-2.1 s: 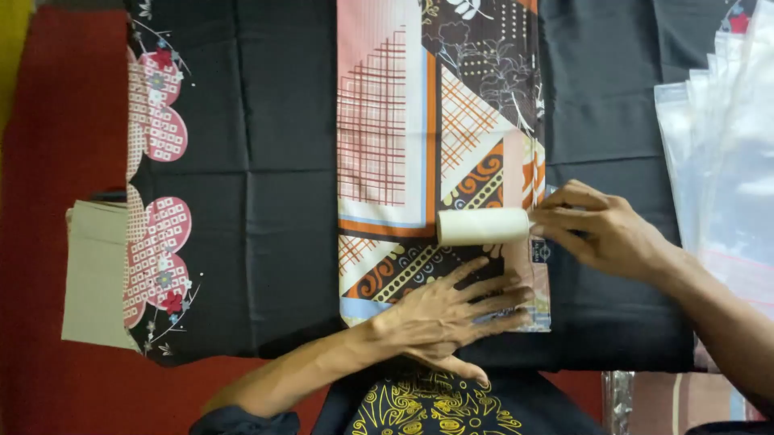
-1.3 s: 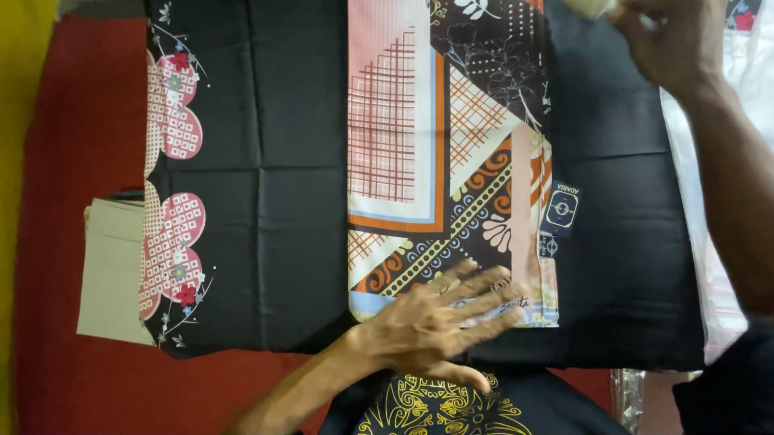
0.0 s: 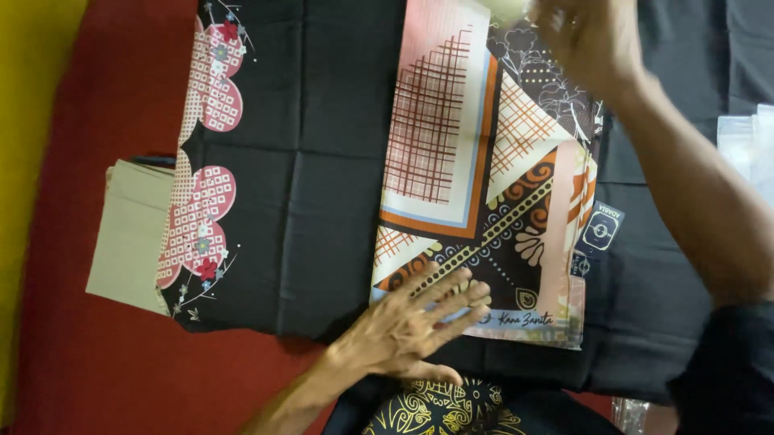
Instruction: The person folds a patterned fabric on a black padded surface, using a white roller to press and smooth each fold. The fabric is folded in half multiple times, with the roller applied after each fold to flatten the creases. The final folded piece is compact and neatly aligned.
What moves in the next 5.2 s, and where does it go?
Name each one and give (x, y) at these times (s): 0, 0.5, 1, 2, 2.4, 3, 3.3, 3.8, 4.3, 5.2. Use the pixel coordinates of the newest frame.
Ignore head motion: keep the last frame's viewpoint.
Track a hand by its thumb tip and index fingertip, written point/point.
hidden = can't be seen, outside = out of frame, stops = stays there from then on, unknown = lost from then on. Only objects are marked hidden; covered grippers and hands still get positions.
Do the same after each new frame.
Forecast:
white lint roller: hidden (409, 200) (418, 161) (439, 81) (445, 125) (454, 193) (493, 44) (486, 184) (516, 66) (552, 68)
left hand: (459, 386)/(487, 306) (445, 380)/(461, 300) (443, 377)/(459, 301) (403, 317)/(399, 311) (409, 308)/(400, 299) (477, 371)/(502, 309) (473, 372)/(500, 310) (476, 383)/(481, 312) (475, 395)/(477, 311) (468, 398)/(466, 316)

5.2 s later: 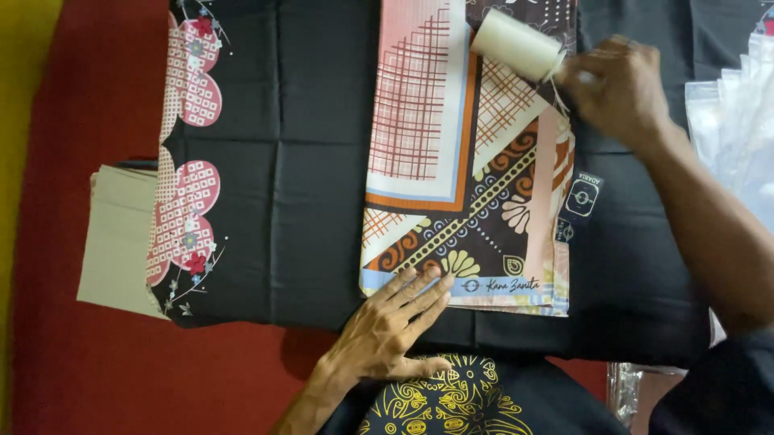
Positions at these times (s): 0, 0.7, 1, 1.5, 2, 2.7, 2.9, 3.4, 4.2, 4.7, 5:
white lint roller: (522, 48) (622, 201) (565, 237) (625, 239) (644, 218) (422, 19) outside outside outside outside (500, 62)
pink, brown and orange patterned fabric: (472, 143) (471, 145) (460, 146) (467, 146) (470, 126) stops
left hand: (453, 367)/(448, 290) (378, 281)/(357, 263) (378, 277)/(360, 278) (380, 283)/(364, 268) (375, 268)/(353, 230) (437, 193)/(413, 130) (437, 193)/(411, 127) (438, 165)/(414, 102) (452, 175)/(439, 106) (456, 172)/(441, 96) (478, 191)/(473, 107)
right hand: (566, 71)/(565, 69) (597, 266)/(628, 266) (544, 289)/(590, 302) (554, 292)/(585, 294) (602, 276)/(629, 260) (462, 13)/(461, 5) outside outside outside outside (541, 55)/(540, 47)

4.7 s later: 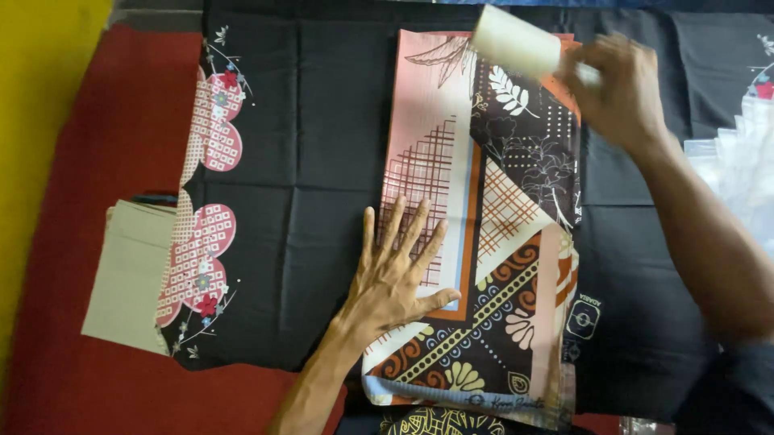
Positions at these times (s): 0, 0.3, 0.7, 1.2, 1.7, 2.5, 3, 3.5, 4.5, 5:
white lint roller: (525, 46) (506, 176) (523, 56) (529, 196) (572, 44) (570, 81) (499, 153) (541, 23) (463, 22) (491, 111)
left hand: (459, 296)/(446, 219) (481, 314)/(478, 230) (478, 310)/(474, 233) (500, 338)/(509, 253) (495, 333)/(507, 253) (512, 369)/(537, 288) (485, 359)/(485, 269) (482, 352)/(480, 266) (452, 306)/(447, 242) (397, 83)/(385, 55)
right hand: (563, 69)/(565, 72) (546, 176)/(546, 165) (562, 81)/(558, 70) (578, 196)/(574, 184) (604, 58)/(610, 58) (604, 97)/(612, 96) (542, 151)/(541, 140) (580, 37)/(568, 36) (501, 38)/(502, 40) (547, 139)/(533, 142)

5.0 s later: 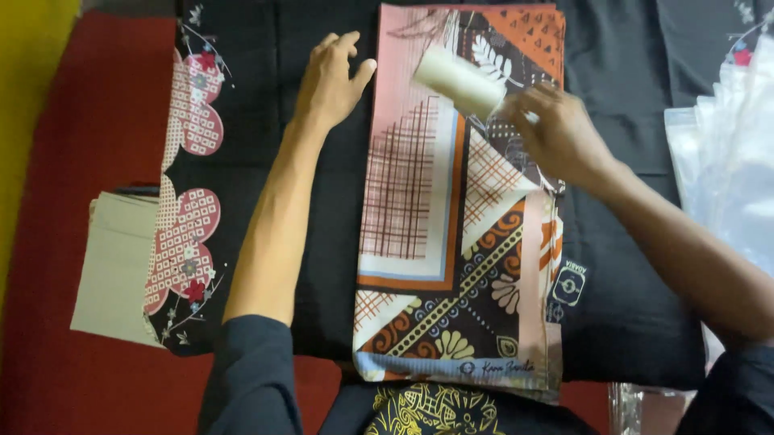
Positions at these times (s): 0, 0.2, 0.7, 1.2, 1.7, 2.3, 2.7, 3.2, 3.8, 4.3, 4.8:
white lint roller: (466, 86) outside outside (489, 89) (414, 201) (398, 374) (465, 250) (480, 364) (498, 403) (669, 250) (669, 272)
pink, brown and orange patterned fabric: (463, 193) (464, 202) (466, 200) (465, 199) (459, 233) stops
left hand: (372, 61)/(359, 34) (384, 42)/(372, 24) (392, 32)/(388, 31) (390, 45)/(390, 20) (386, 137)/(397, 110) (389, 136)/(397, 109) (464, 186)/(470, 157) (482, 196)/(490, 163) (505, 222)/(517, 178) (524, 360)/(533, 319) (540, 390)/(542, 329)
right hand: (521, 112)/(507, 115) (554, 35)/(571, 24) (548, 35)/(573, 24) (546, 31)/(564, 33) (454, 217)/(451, 203) (446, 372)/(442, 365) (515, 272)/(506, 264) (542, 379)/(526, 370) (551, 416)/(539, 400) (682, 305)/(685, 296) (592, 336)/(569, 302)

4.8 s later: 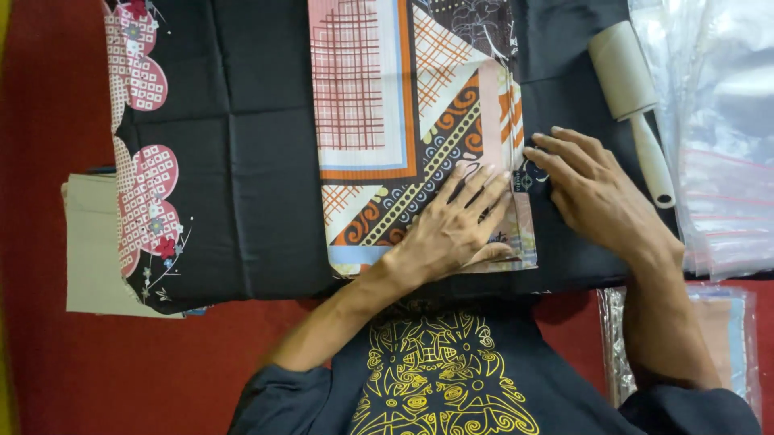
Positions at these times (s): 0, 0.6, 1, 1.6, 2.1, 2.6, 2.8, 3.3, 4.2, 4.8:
pink, brown and orange patterned fabric: (417, 121) (417, 121) (416, 136) (417, 140) (416, 140) (416, 119) (421, 109) (420, 96) stops
left hand: (515, 251)/(511, 192) (510, 263)/(515, 198) (381, 288)/(374, 253) (368, 286)/(357, 248) (333, 267)/(349, 248) (328, 216)/(331, 207) (330, 149)/(332, 155) (329, 137)/(323, 145) (367, 166)/(370, 129) (393, 176)/(364, 122)
right hand: (560, 187)/(530, 152) (583, 198)/(572, 154) (495, 279)/(481, 260) (504, 250)/(488, 236) (501, 271)/(487, 258) (520, 208)/(533, 182) (512, 154)/(537, 116) (508, 137)/(534, 101) (392, 208)/(395, 147) (437, 190)/(453, 123)

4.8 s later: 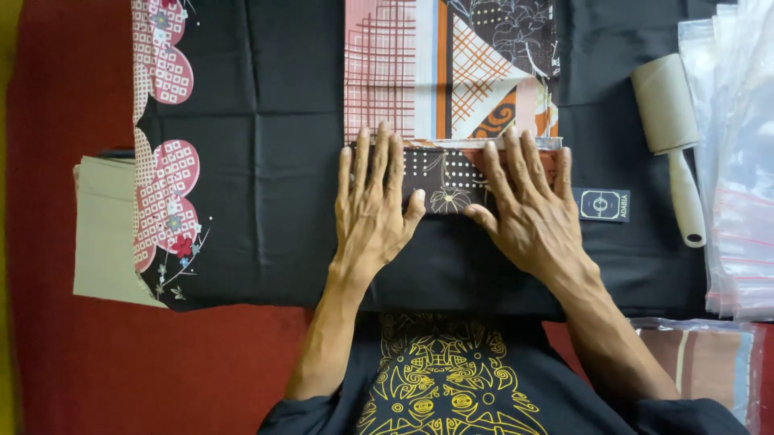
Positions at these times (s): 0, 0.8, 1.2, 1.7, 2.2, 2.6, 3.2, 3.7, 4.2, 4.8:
white lint roller: (669, 127) (666, 118) (667, 112) (415, 188) (564, 139) (427, 205) (554, 170) (459, 200) (594, 169) (503, 196)
left hand: (421, 191)/(397, 135) (374, 195)/(371, 153) (373, 194)/(368, 148) (371, 190)/(368, 146) (368, 191)/(366, 144) (371, 194)/(370, 146) (371, 193)/(369, 146) (421, 199)/(419, 149) (418, 195)/(419, 145) (485, 202)/(498, 165)
right hand: (466, 211)/(489, 144) (664, 173)/(683, 163) (656, 162)/(658, 165) (435, 231)/(445, 225) (564, 184)/(576, 196) (449, 253)/(458, 260) (551, 217)/(565, 228) (475, 245)/(486, 252) (585, 215)/(595, 231) (508, 244)/(521, 243)

